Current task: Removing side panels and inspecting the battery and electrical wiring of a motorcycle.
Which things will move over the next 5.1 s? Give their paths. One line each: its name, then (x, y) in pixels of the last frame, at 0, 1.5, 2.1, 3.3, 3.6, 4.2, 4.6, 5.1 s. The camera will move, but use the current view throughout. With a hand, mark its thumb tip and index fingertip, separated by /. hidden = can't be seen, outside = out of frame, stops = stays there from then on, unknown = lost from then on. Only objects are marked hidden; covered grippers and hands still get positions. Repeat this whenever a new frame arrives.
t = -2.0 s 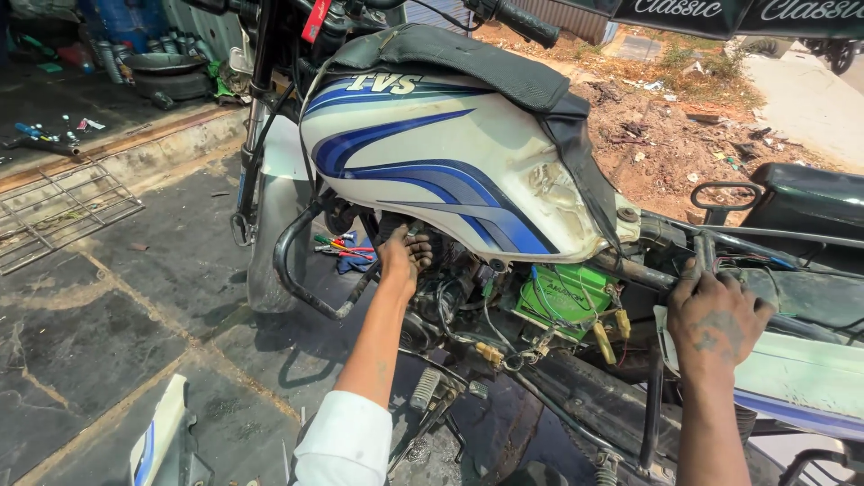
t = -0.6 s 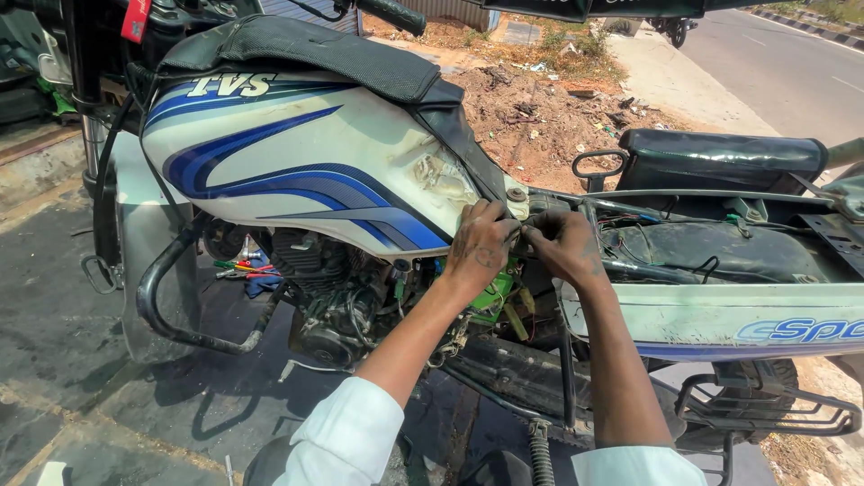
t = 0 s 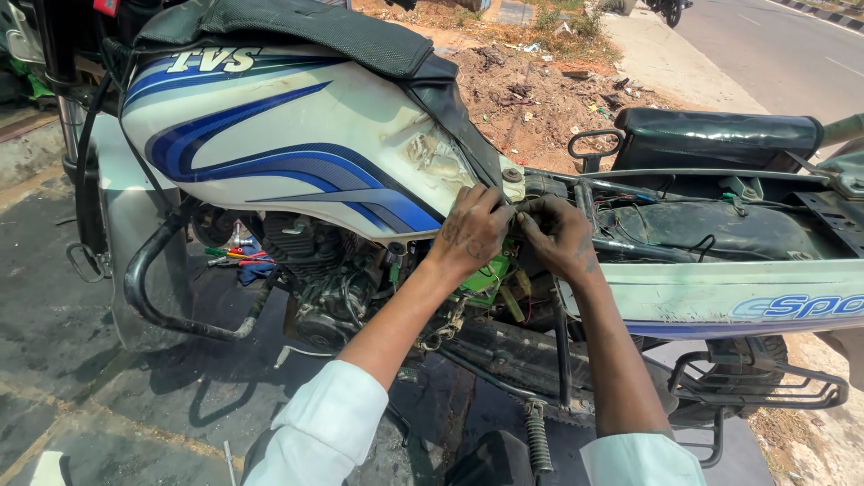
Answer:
black fuel tank cover with straps: (308, 27) (289, 22) (276, 93) (297, 40) (304, 35) (306, 50) (295, 48) (296, 21)
left hand: (498, 220)/(507, 211) (495, 195)/(497, 179) outside/(216, 447) (512, 267)/(513, 270) (513, 261)/(515, 273) (519, 264)/(515, 282) (506, 261)/(509, 274) (508, 245)/(504, 254)
right hand: (520, 217)/(524, 209) (510, 243)/(503, 246) (495, 268)/(491, 261) (538, 211)/(531, 213) (535, 213)/(531, 211) (539, 240)/(536, 231) (533, 232)/(532, 229) (533, 220)/(530, 217)

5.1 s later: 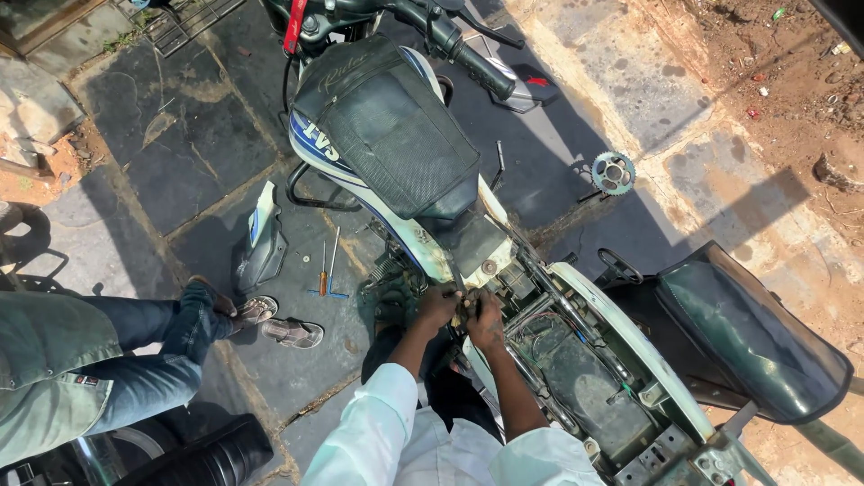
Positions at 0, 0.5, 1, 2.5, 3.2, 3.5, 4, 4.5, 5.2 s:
black fuel tank cover with straps: (389, 131) (393, 143) (394, 148) (382, 130) (396, 161) (391, 162) (386, 162) (378, 167) (387, 156)
left hand: (462, 294)/(462, 293) (455, 309)/(454, 301) (467, 314)/(464, 312) (432, 277)/(431, 284) (522, 268)/(521, 262) (528, 266)/(526, 263) (514, 271)/(508, 260) (520, 272)/(521, 267) (523, 269)/(525, 260)
right hand: (468, 302)/(472, 298) (477, 316)/(475, 314) (477, 318)/(476, 302) (500, 291)/(510, 301) (549, 266)/(545, 263) (538, 261)/(543, 265) (536, 263)/(540, 268) (529, 272)/(528, 273) (530, 265)/(534, 263)

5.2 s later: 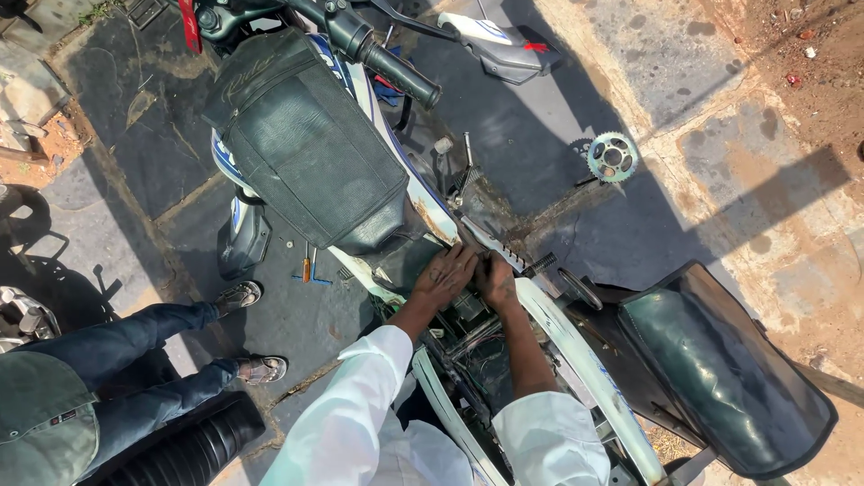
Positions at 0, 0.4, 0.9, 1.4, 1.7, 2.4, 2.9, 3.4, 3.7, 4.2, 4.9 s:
black fuel tank cover with straps: (308, 146) (316, 155) (333, 146) (333, 155) (328, 152) (325, 156) (334, 161) (324, 145) (330, 151) stops
left hand: (466, 270)/(470, 259) (463, 262)/(465, 258) (468, 260)/(471, 251) (465, 260)/(469, 255) (462, 260)/(462, 261) (464, 261)/(463, 254) (475, 288)/(470, 266) (459, 255)/(468, 242) (461, 257)/(465, 248) (459, 249)/(461, 248) (457, 250)/(469, 238)
right hand: (479, 262)/(484, 260) (489, 275)/(477, 263) (484, 273)/(491, 266) (481, 274)/(488, 265) (486, 277)/(489, 283) (518, 273)/(518, 267) (492, 273)/(488, 263) (488, 252)/(489, 252) (475, 268)/(477, 262) (472, 266)/(481, 264) (480, 264)/(491, 265)

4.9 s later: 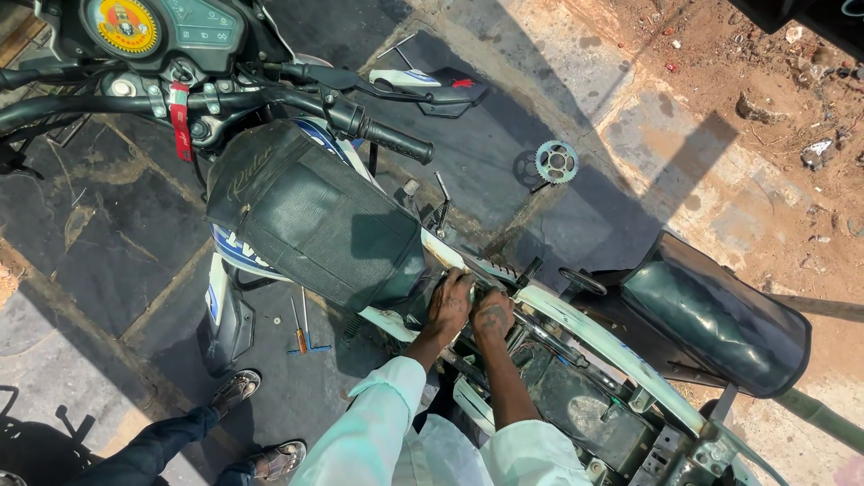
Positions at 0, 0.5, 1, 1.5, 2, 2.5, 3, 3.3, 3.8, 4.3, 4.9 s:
black fuel tank cover with straps: (320, 216) (320, 209) (302, 230) (313, 222) (305, 221) (299, 207) (312, 207) (308, 207) (316, 209) (315, 221) (321, 223)
left hand: (464, 293)/(472, 278) (462, 287)/(467, 281) (453, 300)/(460, 284) (462, 306)/(463, 298) (459, 291)/(457, 288) (460, 284)/(456, 285) (455, 275)/(455, 281) (457, 286)/(453, 279) (453, 300)/(459, 286) stops
right hand: (480, 299)/(490, 297) (499, 304)/(515, 299) (498, 297)/(501, 291) (488, 298)/(482, 293) (488, 288)/(477, 287) (482, 292)/(477, 278) (489, 294)/(489, 281) (480, 292)/(480, 289) (473, 286)/(482, 289) (478, 297)/(490, 288) (481, 301)/(493, 295)

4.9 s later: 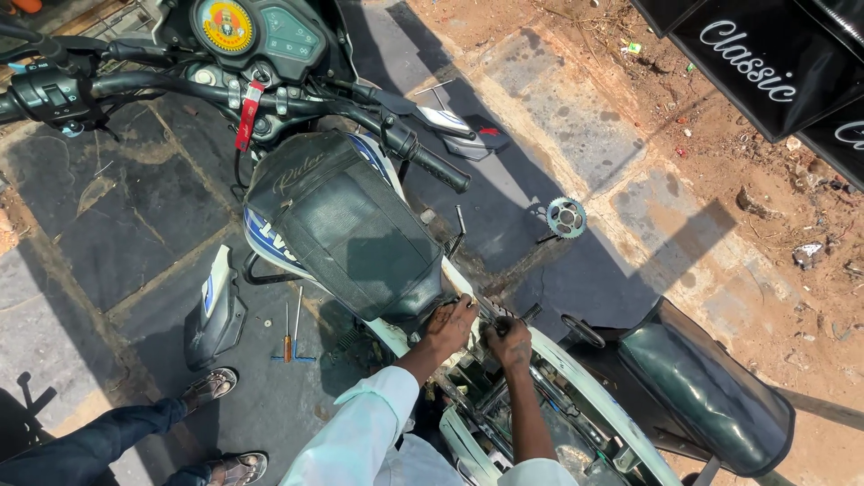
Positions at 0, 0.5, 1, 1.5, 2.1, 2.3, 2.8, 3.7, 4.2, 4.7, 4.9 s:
black fuel tank cover with straps: (348, 225) (346, 230) (344, 235) (332, 216) (342, 202) (341, 186) (359, 191) (294, 186) (326, 126) (328, 136) (333, 135)
left hand: (461, 321)/(472, 307) (464, 325)/(474, 313) (471, 317)/(470, 315) (486, 350)/(484, 358) (362, 403)/(361, 391) (301, 407)/(302, 399) (190, 301)/(192, 298) (239, 198)/(243, 188) (251, 195)/(253, 186) (254, 192)/(255, 187) (248, 186)/(246, 183)
right hand: (487, 326)/(498, 323) (490, 331)/(495, 333) (502, 342)/(508, 338) (444, 323)/(470, 277) (445, 274)/(449, 285) (458, 259)/(458, 267) (420, 320)/(443, 316) (289, 235)/(318, 228) (235, 231)/(240, 222) (257, 199)/(258, 193) (253, 199)/(252, 193)

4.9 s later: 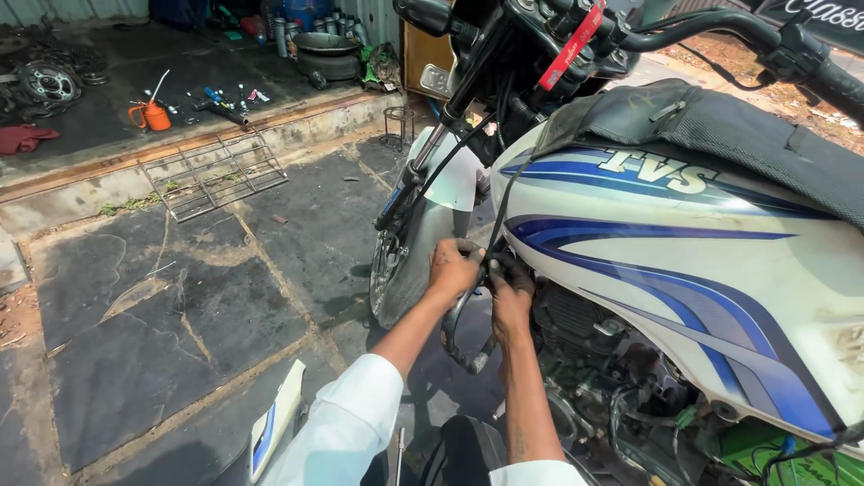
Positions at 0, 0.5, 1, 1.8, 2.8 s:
black fuel tank cover with straps: (715, 128) (715, 136) (716, 137) (704, 141) (699, 134)
right hand: (491, 265)/(489, 257) (480, 267)/(489, 253) (479, 264)/(483, 257) (474, 267)/(480, 261) (486, 274)/(488, 281)

